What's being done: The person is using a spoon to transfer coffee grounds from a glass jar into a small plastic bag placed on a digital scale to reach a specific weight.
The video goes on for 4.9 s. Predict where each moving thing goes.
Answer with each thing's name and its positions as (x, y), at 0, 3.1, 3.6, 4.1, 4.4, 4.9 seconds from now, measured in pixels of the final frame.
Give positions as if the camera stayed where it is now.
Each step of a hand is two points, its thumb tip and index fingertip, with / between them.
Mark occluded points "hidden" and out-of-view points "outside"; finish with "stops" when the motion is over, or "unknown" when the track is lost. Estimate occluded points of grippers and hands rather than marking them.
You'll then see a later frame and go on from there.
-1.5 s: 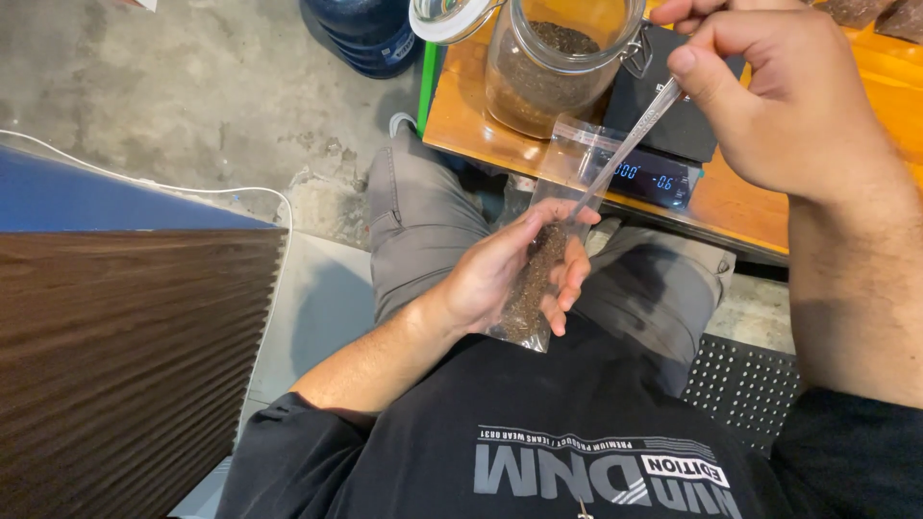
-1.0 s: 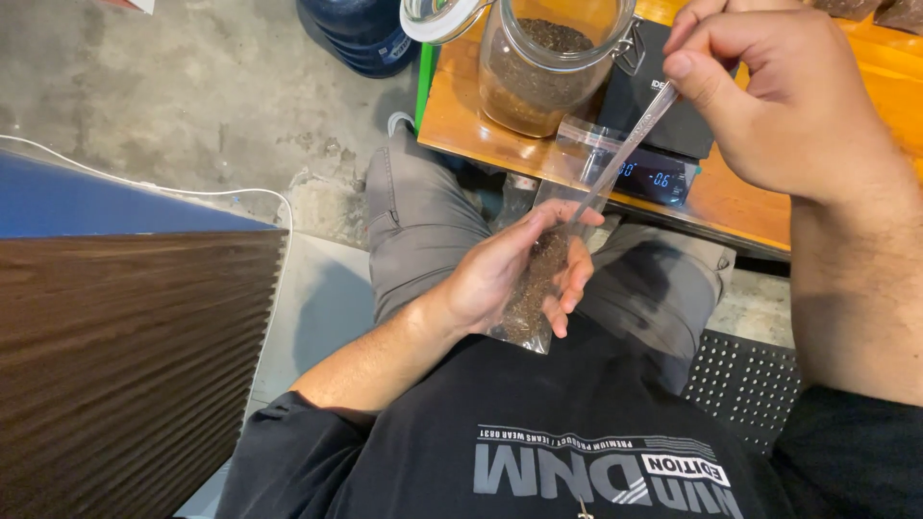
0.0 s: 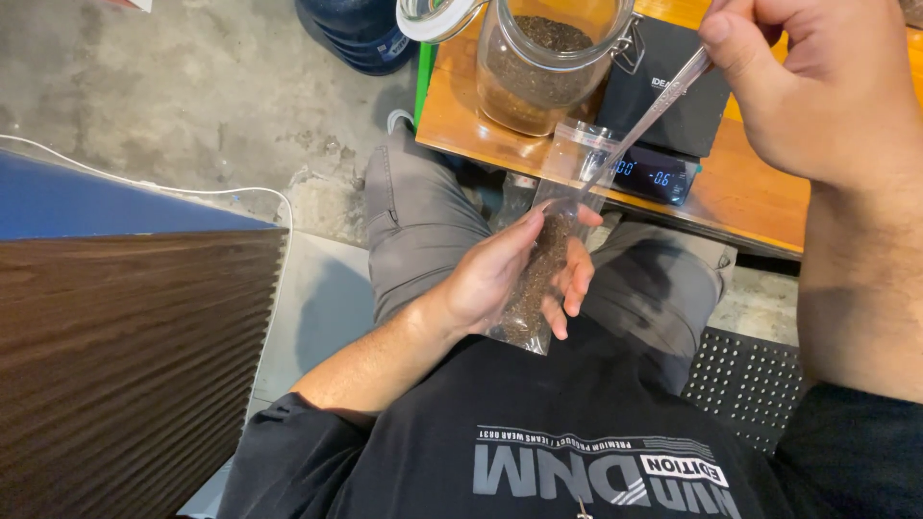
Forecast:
long metal spoon: (637, 130) hidden hidden (700, 86) (676, 114) (654, 129)

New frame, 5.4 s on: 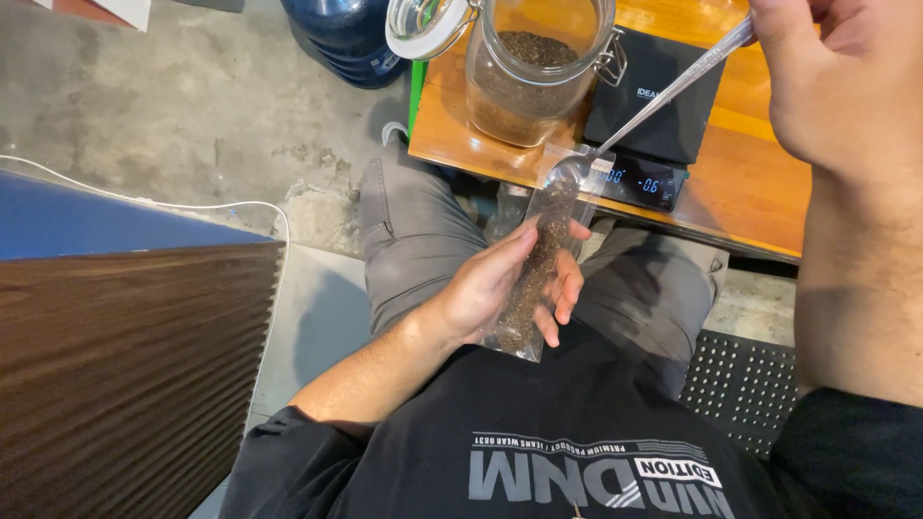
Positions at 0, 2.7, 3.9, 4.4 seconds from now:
long metal spoon: (656, 104) (573, 16) stops
small clear plastic bag of grounds: (541, 258) (544, 257) (604, 274) (685, 245)
left hand: (535, 231)/(585, 237) (524, 222)/(585, 238) (599, 230)/(639, 225) (657, 224)/(707, 283)
right hand: outside/(762, 24) outside (650, 209)/(620, 138) (744, 178)/(674, 98)

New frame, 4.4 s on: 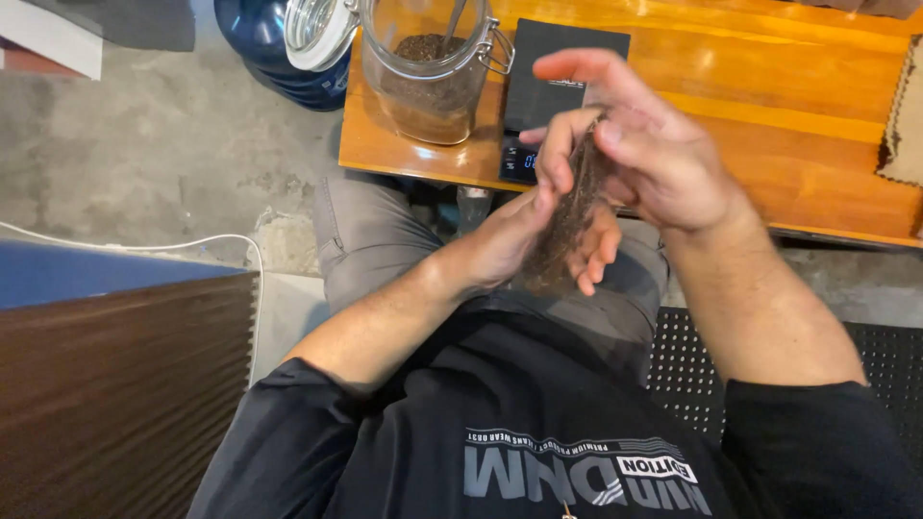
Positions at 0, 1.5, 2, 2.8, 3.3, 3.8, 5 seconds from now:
small clear plastic bag of grounds: (573, 209) (657, 103) (669, 145) (679, 112) (679, 68) (585, 75) (585, 78)
left hand: (542, 192)/(611, 247) (654, 164)/(655, 137) (636, 228)/(630, 224) (501, 252)/(507, 245) (484, 225)/(490, 224) stops
right hand: (599, 134)/(538, 70) outside (813, 20)/outside (703, 112)/(709, 73) (713, 42)/(692, 30) (617, 34)/(603, 27) (743, 70)/(746, 58)

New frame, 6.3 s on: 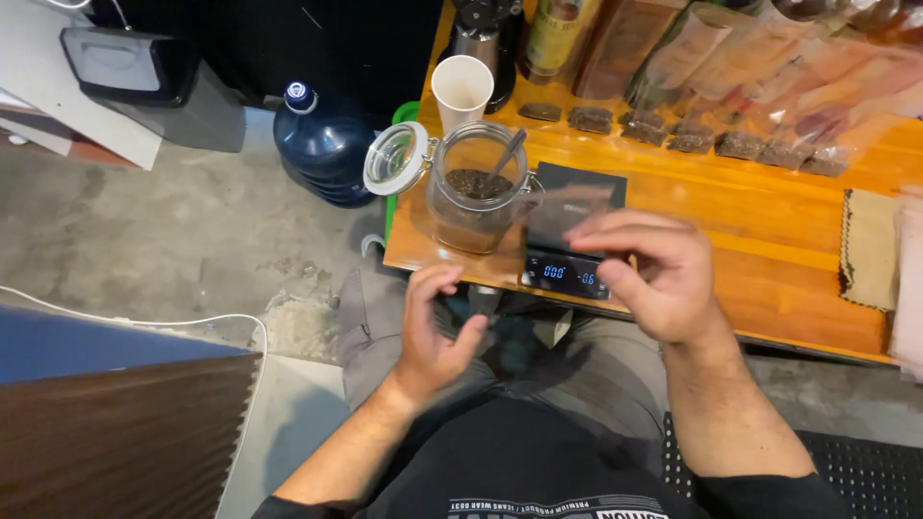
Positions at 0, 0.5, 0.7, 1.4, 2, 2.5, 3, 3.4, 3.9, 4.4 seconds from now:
long metal spoon: (506, 156) (506, 156) (497, 164) (487, 166) (574, 130) (554, 149) (539, 179) (557, 136) (491, 157) (491, 157)
small clear plastic bag of grounds: (565, 231) (433, 292) (426, 277) (437, 274) (471, 277) (486, 291) (484, 295) (479, 294) (482, 294) (583, 277)
left hand: (484, 314)/(455, 274) (436, 293)/(463, 295) (432, 291)/(455, 289) (455, 299)/(451, 288) (485, 304)/(490, 289) (498, 311)/(511, 296) (493, 309)/(515, 293) (475, 295)/(508, 292) (450, 281)/(515, 291) (577, 342)/(604, 306)
right hand: (592, 267)/(574, 243) (538, 134)/(552, 97) (507, 136)/(509, 116) (500, 126)/(489, 147) (654, 79)/(631, 96) (639, 74)/(616, 98) (588, 103)/(566, 127) (630, 75)/(611, 89) (614, 118)/(590, 104) (615, 251)/(616, 255)

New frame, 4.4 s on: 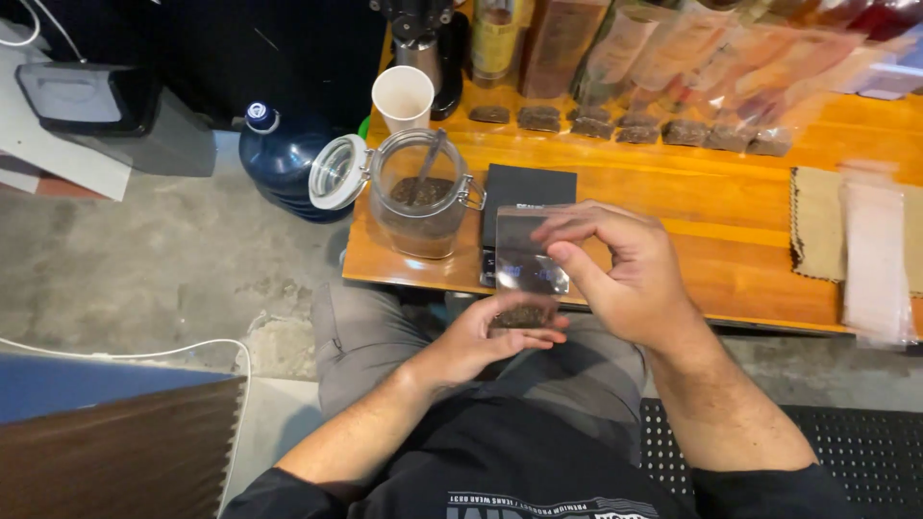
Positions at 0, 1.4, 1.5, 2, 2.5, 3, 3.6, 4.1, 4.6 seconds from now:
small clear plastic bag of grounds: (528, 274) (528, 182) (528, 182) (528, 182) (528, 182) (522, 172) (659, 239) (670, 237) (636, 245)
left hand: (524, 339)/(555, 301) (457, 319)/(459, 321) (457, 318)/(458, 325) (452, 313)/(449, 338) (455, 319)/(457, 321) (451, 320)/(452, 322) (455, 321)/(457, 322) (456, 323)/(457, 322) (589, 299)/(575, 243)
right hand: (546, 246)/(548, 250) (741, 133)/(739, 134) (750, 133)/(746, 134) (736, 121)/(724, 115) (596, 114)/(615, 86) (536, 141)/(542, 110) (681, 229)/(693, 213) (678, 234)/(687, 223) (651, 245)/(653, 245)

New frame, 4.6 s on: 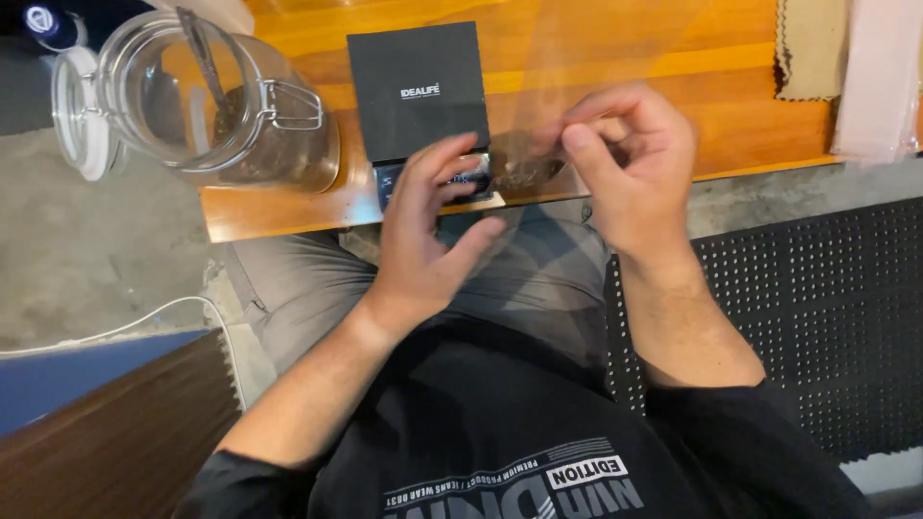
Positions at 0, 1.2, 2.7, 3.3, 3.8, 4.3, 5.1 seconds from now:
small clear plastic bag of grounds: (555, 123) (600, 106) hidden outside outside outside outside
left hand: (501, 216)/(467, 143) (605, 98)/(608, 65) (361, 280)/(357, 261) (359, 270)/(356, 252) (358, 267)/(354, 252) (360, 267)/(359, 266) (384, 238)/(383, 235)
right hand: (569, 124)/(573, 123) (614, 96)/(616, 96) unknown

